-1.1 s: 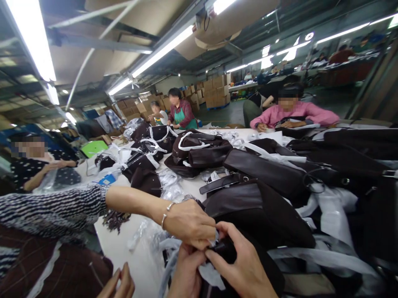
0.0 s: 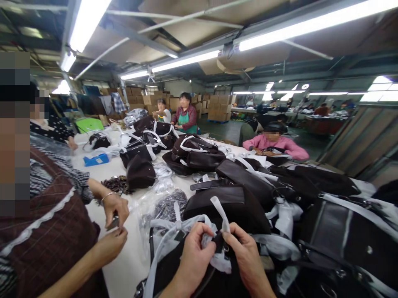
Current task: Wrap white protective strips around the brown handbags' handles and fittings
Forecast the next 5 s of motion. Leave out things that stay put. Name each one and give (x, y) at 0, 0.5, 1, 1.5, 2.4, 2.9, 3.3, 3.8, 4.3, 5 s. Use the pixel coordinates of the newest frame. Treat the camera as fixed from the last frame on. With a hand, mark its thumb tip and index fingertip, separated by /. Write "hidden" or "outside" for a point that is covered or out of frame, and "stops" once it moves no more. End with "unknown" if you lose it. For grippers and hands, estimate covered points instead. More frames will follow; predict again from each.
brown handbag: (208, 277) (218, 272) (204, 269) (208, 257) (223, 276) outside outside outside outside outside
white protective strip: (221, 228) (225, 227) (214, 245) (210, 239) (219, 253) outside outside outside outside outside
left hand: (212, 246)/(213, 235) (220, 241)/(219, 242) (210, 225)/(213, 227) (211, 218)/(217, 224) (216, 230)/(219, 232) (275, 266)/(276, 280) (289, 279)/(284, 286) (317, 273)/(313, 283) outside outside
right hand: (223, 231)/(227, 241) (226, 232)/(229, 240) (217, 238)/(214, 232) (213, 233)/(217, 238) (221, 241)/(219, 233) (280, 277)/(275, 281) (300, 293)/(299, 289) outside/(324, 272) outside/(226, 286) outside

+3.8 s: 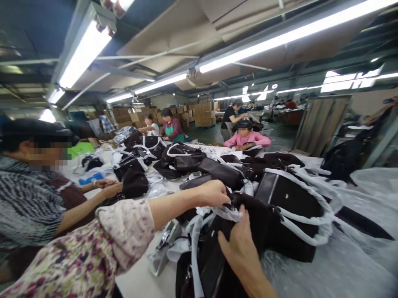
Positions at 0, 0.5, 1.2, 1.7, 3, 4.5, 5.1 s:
brown handbag: (221, 252) (222, 253) (212, 264) (203, 260) hidden (215, 263) (201, 263)
white protective strip: (228, 213) (191, 281) outside outside hidden outside outside
left hand: (225, 202)/(221, 206) (191, 267)/(180, 271) outside outside unknown
right hand: (222, 229)/(240, 207) (219, 253)/(195, 238) outside (167, 294)/outside outside unknown

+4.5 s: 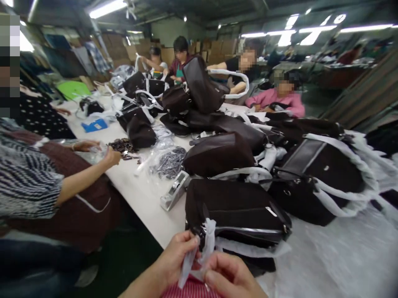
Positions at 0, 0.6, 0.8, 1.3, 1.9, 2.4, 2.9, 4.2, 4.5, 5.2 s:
brown handbag: (236, 217) (219, 213) (218, 213) (224, 216) (228, 218) (229, 217) (225, 212) stops
white protective strip: (194, 255) (192, 248) (191, 248) (186, 255) (185, 251) (189, 246) (192, 241) (180, 257) (178, 258) (179, 249)
left hand: (201, 239)/(194, 244) (191, 241)/(190, 246) (189, 239)/(188, 246) (193, 245)/(185, 245) (192, 243)/(187, 241) (191, 240)/(186, 238) (186, 238)/(186, 239) (185, 242)/(182, 243) (182, 240)/(182, 241) (184, 234)/(183, 236)

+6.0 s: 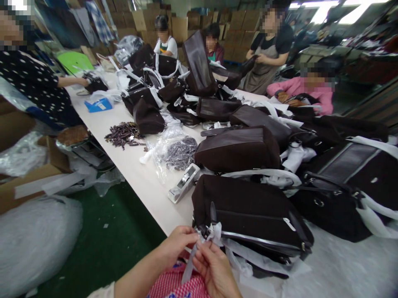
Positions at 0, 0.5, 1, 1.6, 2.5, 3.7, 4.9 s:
brown handbag: (250, 218) (248, 217) (246, 216) (244, 221) (249, 227) (252, 230) (264, 222)
white protective strip: (194, 254) (193, 256) (191, 252) (198, 251) (195, 257) (194, 266) (213, 268)
left hand: (202, 239)/(198, 240) (206, 245)/(204, 246) (206, 238)/(197, 242) (196, 259)/(198, 251) (198, 261)/(199, 254) (204, 257)/(206, 262) (227, 264)/(223, 262)

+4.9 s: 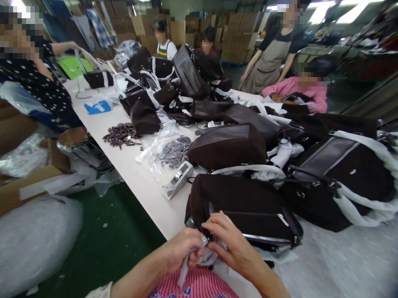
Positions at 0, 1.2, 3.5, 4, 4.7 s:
brown handbag: (243, 211) (244, 217) (250, 215) (239, 208) (241, 210)
white protective strip: (194, 252) (191, 265) (216, 257) (216, 255) (218, 260)
left hand: (206, 248)/(203, 247) (204, 247)/(196, 247) (224, 251)/(214, 246) (222, 251)/(223, 245) (225, 246)/(223, 246)
right hand: (210, 244)/(202, 229) (206, 243)/(203, 248) outside (223, 247)/(225, 266) (222, 244)/(226, 264)

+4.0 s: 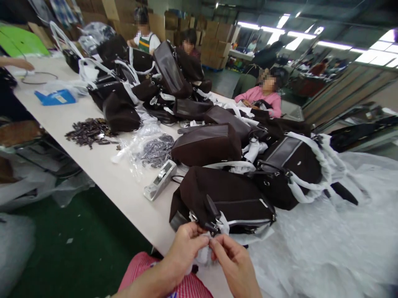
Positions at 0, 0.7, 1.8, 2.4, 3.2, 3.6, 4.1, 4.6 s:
brown handbag: (223, 200) (225, 202) (225, 202) (215, 210) (218, 213) (220, 213) (226, 213) (228, 213)
white protective strip: (204, 247) (206, 252) (185, 246) (189, 255) (192, 250) (190, 255) (185, 271) (179, 274)
left hand: (210, 242)/(210, 236) (213, 236)/(210, 238) (196, 232)/(189, 231) (179, 247)/(188, 250) (180, 254)/(189, 256) (180, 246)/(183, 243) (191, 245)/(184, 243) (185, 253)/(184, 254)
right hand: (210, 239)/(212, 256) (210, 236)/(213, 254) (195, 231)/(198, 243) (185, 236)/(176, 241) (185, 236)/(181, 246) (185, 235)/(186, 246) (194, 252)/(188, 262) (190, 273)/(177, 274)

